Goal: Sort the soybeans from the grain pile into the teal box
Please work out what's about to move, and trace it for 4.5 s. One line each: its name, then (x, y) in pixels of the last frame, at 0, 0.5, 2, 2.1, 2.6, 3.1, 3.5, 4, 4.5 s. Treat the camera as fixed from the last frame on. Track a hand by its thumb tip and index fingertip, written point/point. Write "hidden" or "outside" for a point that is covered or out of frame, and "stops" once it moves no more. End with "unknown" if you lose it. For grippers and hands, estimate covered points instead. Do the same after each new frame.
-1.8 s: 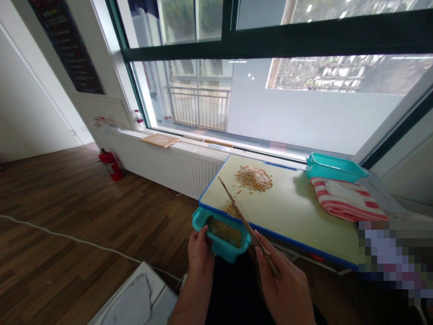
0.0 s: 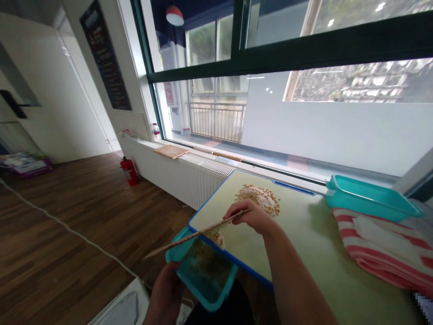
teal plastic box with soybeans: (202, 269) hidden (214, 277) (214, 279) (216, 285) (215, 285) (217, 290) (217, 288) (215, 285)
brown cardboard strip: (196, 235) (196, 242) (272, 208) (280, 213) (319, 245) (295, 237) (282, 236) (270, 239) (256, 241)
right hand: (233, 223)/(225, 218) (236, 223)/(227, 217) (296, 229)/(290, 218) (306, 236)/(299, 224) (336, 272)/(338, 259) (307, 260)/(308, 241) (293, 260)/(292, 239) (279, 265)/(281, 243) (264, 274)/(268, 249)

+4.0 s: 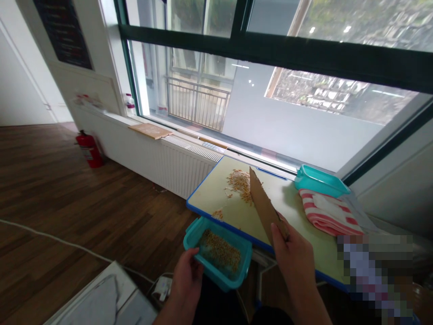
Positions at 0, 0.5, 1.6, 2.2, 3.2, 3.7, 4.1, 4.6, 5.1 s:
teal plastic box with soybeans: (218, 252) (218, 249) (214, 244) (217, 251) (230, 263) (231, 265) (229, 264) (224, 265) (218, 252)
brown cardboard strip: (267, 209) (258, 210) (203, 180) (215, 198) (223, 228) (230, 243) (244, 223) (324, 220) (303, 216)
left hand: (199, 250)/(196, 247) (201, 247)/(196, 249) (195, 245)/(192, 245) (201, 250)/(194, 252) (209, 258)/(206, 254) (209, 257)/(206, 250) (211, 257)/(204, 260) (206, 255)/(198, 263) (199, 251)/(194, 252)
right hand: (276, 225)/(275, 211) (267, 231)/(267, 215) (227, 176)/(228, 172) (242, 192)/(244, 188) (259, 211)/(260, 208) (268, 218)/(269, 215) (282, 214)/(287, 207) (354, 246)/(355, 237) (310, 233)/(311, 234)

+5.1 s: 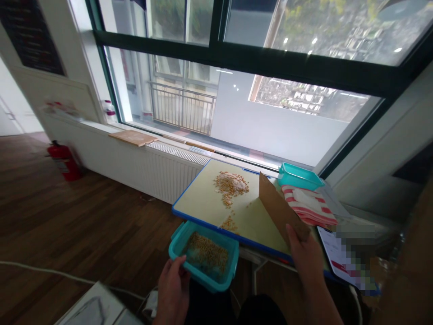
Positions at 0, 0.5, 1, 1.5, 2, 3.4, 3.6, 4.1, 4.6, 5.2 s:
teal plastic box with soybeans: (204, 255) (206, 257) (204, 255) (205, 256) (203, 256) (195, 251) (196, 253) (188, 244) (170, 222) (171, 225)
brown cardboard strip: (281, 210) (273, 214) (268, 218) (255, 210) (239, 182) (226, 182) (225, 184) (226, 188) (229, 187) (225, 178)
left hand: (185, 256)/(180, 259) (187, 256)/(182, 257) (186, 255)/(180, 259) (187, 255)/(182, 259) (184, 256)/(181, 258) (176, 255)/(170, 257) (177, 255)/(171, 260) (166, 243)/(160, 248) (150, 217)/(144, 220) (150, 220)/(144, 222)
right hand: (287, 225)/(290, 227) (280, 232)/(282, 231) (277, 240)/(276, 234) (263, 228)/(262, 223) (255, 193)/(252, 187) (241, 191)/(238, 184) (241, 192)/(237, 185) (240, 192)/(237, 187) (241, 193)/(240, 188) (236, 187)/(236, 180)

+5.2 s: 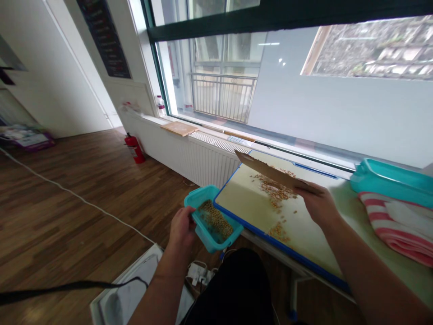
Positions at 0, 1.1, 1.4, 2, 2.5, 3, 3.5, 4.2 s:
teal plastic box with soybeans: (213, 218) (210, 223) (208, 226) (197, 238) (185, 234) (192, 235) (200, 239) (205, 237)
brown cardboard strip: (276, 175) (243, 207) (246, 219) (275, 197) (294, 183) (291, 185) (289, 187) (286, 186)
left hand: (195, 210)/(190, 211) (191, 215)/(185, 218) (189, 216)/(184, 218) (177, 234)/(170, 238) (166, 232)/(162, 232) (172, 236)/(169, 232) (181, 236)/(178, 231) (183, 234)/(182, 230)
right hand: (293, 188)/(292, 178) (269, 221)/(260, 210) (269, 233)/(261, 220) unknown

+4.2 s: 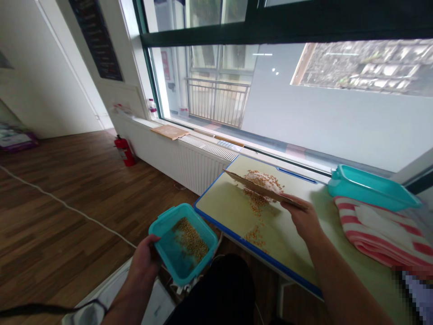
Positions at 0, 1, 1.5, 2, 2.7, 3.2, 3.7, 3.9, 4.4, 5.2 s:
teal plastic box with soybeans: (183, 243) (176, 245) (175, 249) (179, 254) (197, 253) (214, 260) (228, 262) (228, 263) (231, 262) (236, 270)
brown cardboard strip: (264, 190) (261, 192) (262, 195) (263, 200) (254, 210) (257, 212) (263, 218) (265, 219) (265, 223) (265, 225)
small batch of soybeans: hidden hidden hidden (255, 205) (249, 216) (252, 220) (251, 227) (250, 229) (252, 232) (256, 234)
left hand: (161, 239)/(159, 235) (152, 243)/(150, 237) (150, 246)/(147, 241) (155, 248)/(153, 244) (172, 243)/(169, 243) (190, 247)/(187, 245) (205, 251)/(201, 250) (205, 250)/(201, 250) (207, 247)/(202, 246) (211, 250)/(206, 251)
right hand: (281, 202)/(279, 194) (279, 203)/(275, 194) (280, 206)/(276, 197) (282, 210)/(278, 201) (274, 218)/(269, 210) (279, 220)/(273, 212) (281, 222)/(276, 216) (280, 222)/(278, 216) (281, 225)/(277, 220) (283, 227)/(280, 221)

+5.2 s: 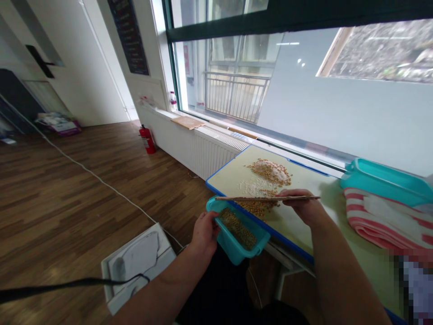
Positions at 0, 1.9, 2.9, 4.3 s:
teal plastic box with soybeans: (237, 231) (235, 226) (231, 225) (224, 220)
brown cardboard strip: (267, 199) (292, 169) (306, 202) (270, 197)
left hand: (218, 214)/(214, 214) (215, 213)/(214, 212) (213, 211)/(209, 214) (209, 208)/(203, 211)
right hand: (282, 201)/(281, 196) (312, 187)/(314, 182) (308, 224)/(310, 226) (275, 225)/(276, 208)

